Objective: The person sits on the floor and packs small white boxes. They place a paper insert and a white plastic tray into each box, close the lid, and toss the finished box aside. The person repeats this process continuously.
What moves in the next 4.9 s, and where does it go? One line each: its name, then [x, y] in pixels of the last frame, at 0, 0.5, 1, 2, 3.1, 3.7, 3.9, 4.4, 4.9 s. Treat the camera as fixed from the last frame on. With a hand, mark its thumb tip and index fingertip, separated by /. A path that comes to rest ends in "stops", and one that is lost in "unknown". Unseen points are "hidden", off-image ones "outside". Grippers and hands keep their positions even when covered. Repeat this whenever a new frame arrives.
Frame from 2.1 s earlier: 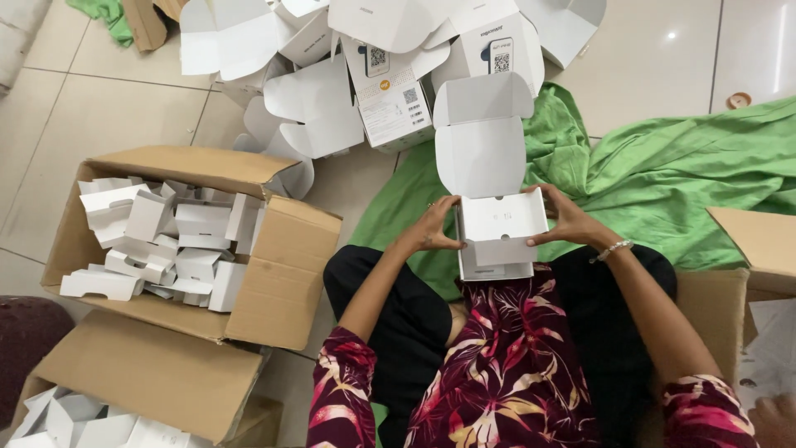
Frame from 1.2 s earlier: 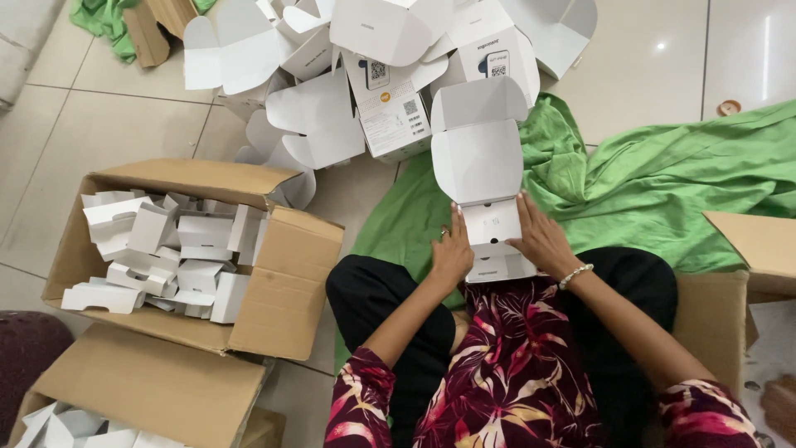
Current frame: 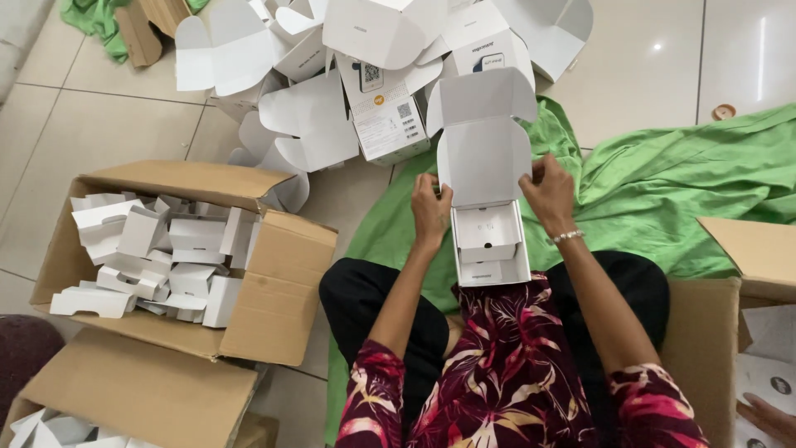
white printed product box with hinged lid: [485, 203] [496, 237] [496, 233] [491, 216] [609, 190] outside stops
left hand: [445, 184]/[438, 181] [464, 238]/[454, 225] [472, 244]/[463, 229] [451, 205]/[434, 193] [555, 240]/[558, 225] [596, 261]/[608, 234] [597, 265]/[610, 235] [568, 257]/[573, 241] [482, 193]/[476, 174]
right hand: [524, 174]/[535, 172] [520, 225]/[526, 219] [513, 238]/[523, 224] [509, 208]/[529, 185] [634, 206]/[648, 204] outside outside/[795, 60] [578, 202]/[576, 198] [534, 186]/[532, 182]

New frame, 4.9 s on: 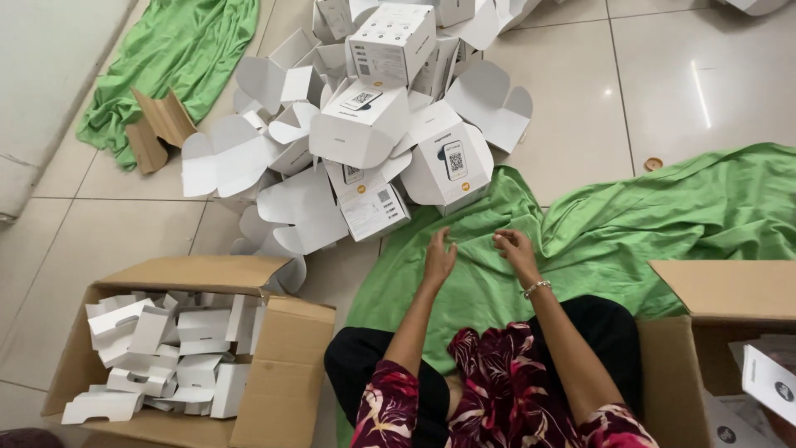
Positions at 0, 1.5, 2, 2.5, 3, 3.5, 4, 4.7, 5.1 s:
white printed product box with hinged lid: [448, 159] [492, 241] [456, 249] [458, 241] [459, 239] [452, 245] stops
bunch of printed paper leaflets: hidden hidden hidden hidden hidden hidden [708, 357] [756, 373] [739, 368]
left hand: [455, 243]/[447, 226] [479, 267]/[478, 240] [442, 300]/[434, 263] [446, 288]/[436, 255] [452, 268]/[450, 243] [643, 316]/[674, 307] [684, 367]/[696, 349] [726, 368]/[741, 321] [696, 363]/[748, 335]
right hand: [499, 233]/[498, 230] [513, 237]/[502, 245] [488, 262]/[518, 246] [491, 259]/[496, 246] [505, 276]/[518, 253] [687, 371]/[689, 355] [714, 359]/[770, 338] [743, 436]/[769, 411] outside

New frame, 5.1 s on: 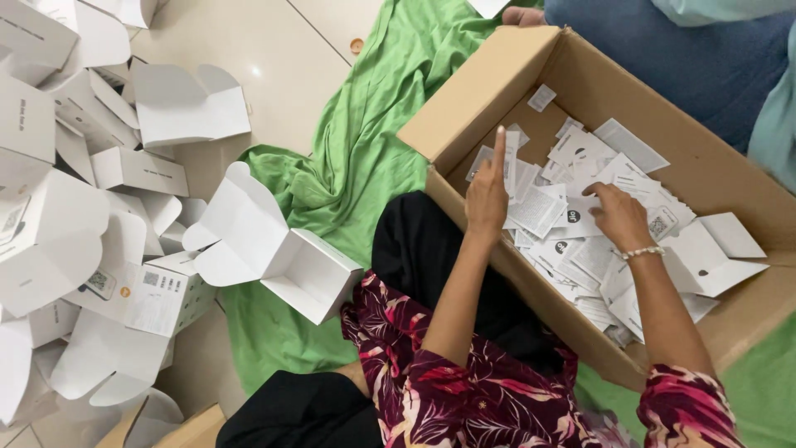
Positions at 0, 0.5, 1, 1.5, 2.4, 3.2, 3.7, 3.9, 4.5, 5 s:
white printed product box with hinged lid: [276, 246] [276, 246] [276, 246] [276, 246] [276, 246] [288, 248] [292, 234] [290, 240] [292, 251] [301, 257]
bunch of printed paper leaflets: [509, 162] [523, 158] [495, 152] [333, 247] [321, 268] [315, 293] stops
small white packet: hidden [506, 130] [506, 130] [525, 114] [325, 266] hidden hidden hidden hidden hidden
folded white cardboard insert with cutout: hidden hidden hidden hidden outside outside outside outside [23, 446] [273, 243]
left hand: [491, 179]/[498, 132] [514, 175]/[505, 178] [499, 174]/[494, 176] [335, 254]/[332, 247] [332, 272]/[319, 264] [130, 441]/outside outside outside outside [309, 264]/[316, 256]
right hand: [590, 211]/[588, 193] [530, 151]/[527, 137] [516, 130]/[515, 126] [512, 130]/[537, 105] [326, 275]/[319, 272] [341, 283]/[322, 281] [343, 269]/[330, 265] [339, 277]/[323, 275] [331, 290]/[309, 277] [310, 249]/[292, 227]

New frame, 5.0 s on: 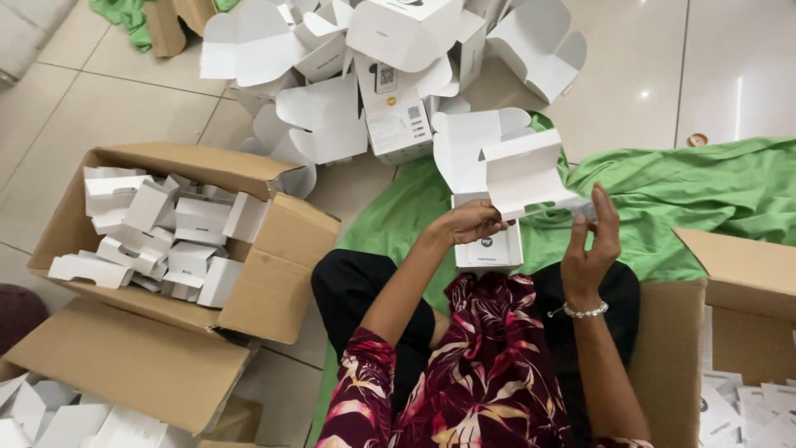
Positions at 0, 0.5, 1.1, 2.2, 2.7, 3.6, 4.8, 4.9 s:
folded white cardboard insert with cutout: [529, 178] [510, 238] [495, 231] [506, 211] stops
white tray with finger holes: hidden hidden hidden outside outside [224, 286] [540, 245] [540, 237]
left hand: [501, 215]/[508, 215] [479, 263]/[483, 263] [476, 241]/[485, 242] [211, 326]/[180, 315] outside [178, 330]/[200, 326] [506, 255]/[500, 205] [503, 248]/[505, 196]
right hand: [577, 213]/[594, 187] [526, 216]/[525, 202] [502, 211]/[497, 196] [317, 322]/[303, 318] [309, 373]/[299, 366] [378, 278]/[365, 274] [571, 266]/[564, 201] [571, 262]/[560, 199]

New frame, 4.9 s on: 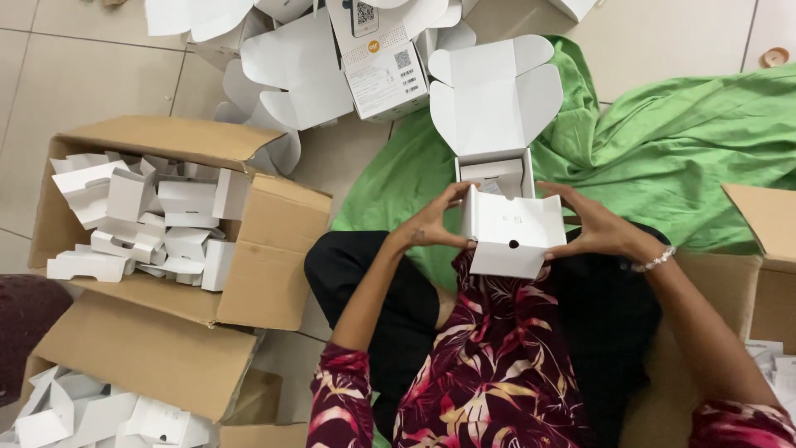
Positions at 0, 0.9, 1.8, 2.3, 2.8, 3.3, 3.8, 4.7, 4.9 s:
white printed product box with hinged lid: [493, 149] [493, 149] [485, 143] [488, 148] [494, 155] [502, 183] stops
white tray with finger holes: [512, 230] [498, 190] [479, 180] [485, 186] stops
left hand: [472, 244]/[475, 180] [467, 217]/[463, 158] [454, 191]/[450, 168] [438, 123]/[424, 124] [459, 172]/[454, 168] [459, 199]/[461, 191] [460, 205]/[464, 191] [465, 197]/[466, 184] [464, 197]/[466, 185]
right hand: [548, 257]/[538, 180] [523, 205]/[503, 136] [521, 189]/[520, 168] [535, 103]/[563, 88] [534, 162]/[548, 167] [524, 191]/[531, 181] [528, 189]/[531, 182] [525, 192]/[526, 189] [521, 195]/[524, 184]

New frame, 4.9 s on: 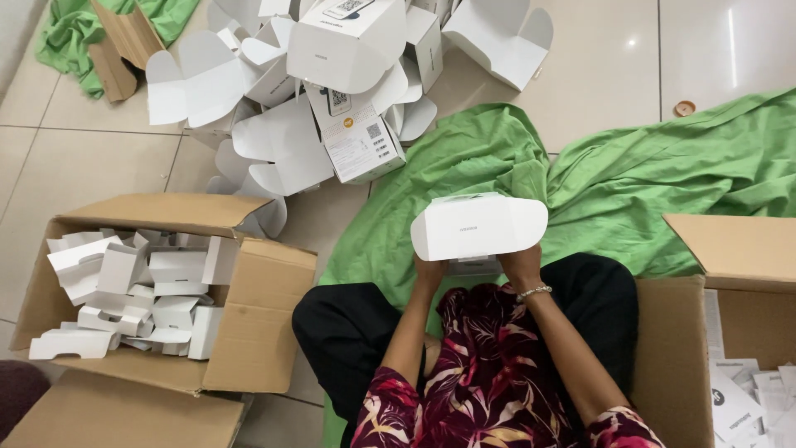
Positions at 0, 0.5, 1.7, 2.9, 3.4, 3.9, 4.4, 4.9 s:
white printed product box with hinged lid: [476, 233] [482, 231] [469, 212] [460, 190] [474, 228] [476, 234] stops
left hand: [447, 249]/[447, 237] [442, 247]/[441, 240] [432, 221]/[430, 228] [418, 183]/[401, 169] [435, 232]/[435, 219] [448, 245]/[443, 234] [446, 247]/[443, 238] [443, 248]/[442, 242]
right hand: [499, 242]/[500, 232] [500, 235]/[500, 223] [502, 207]/[515, 229] [498, 163]/[506, 160] [495, 226]/[497, 213] [499, 232]/[501, 227] [495, 235]/[497, 230] [494, 244]/[492, 232]

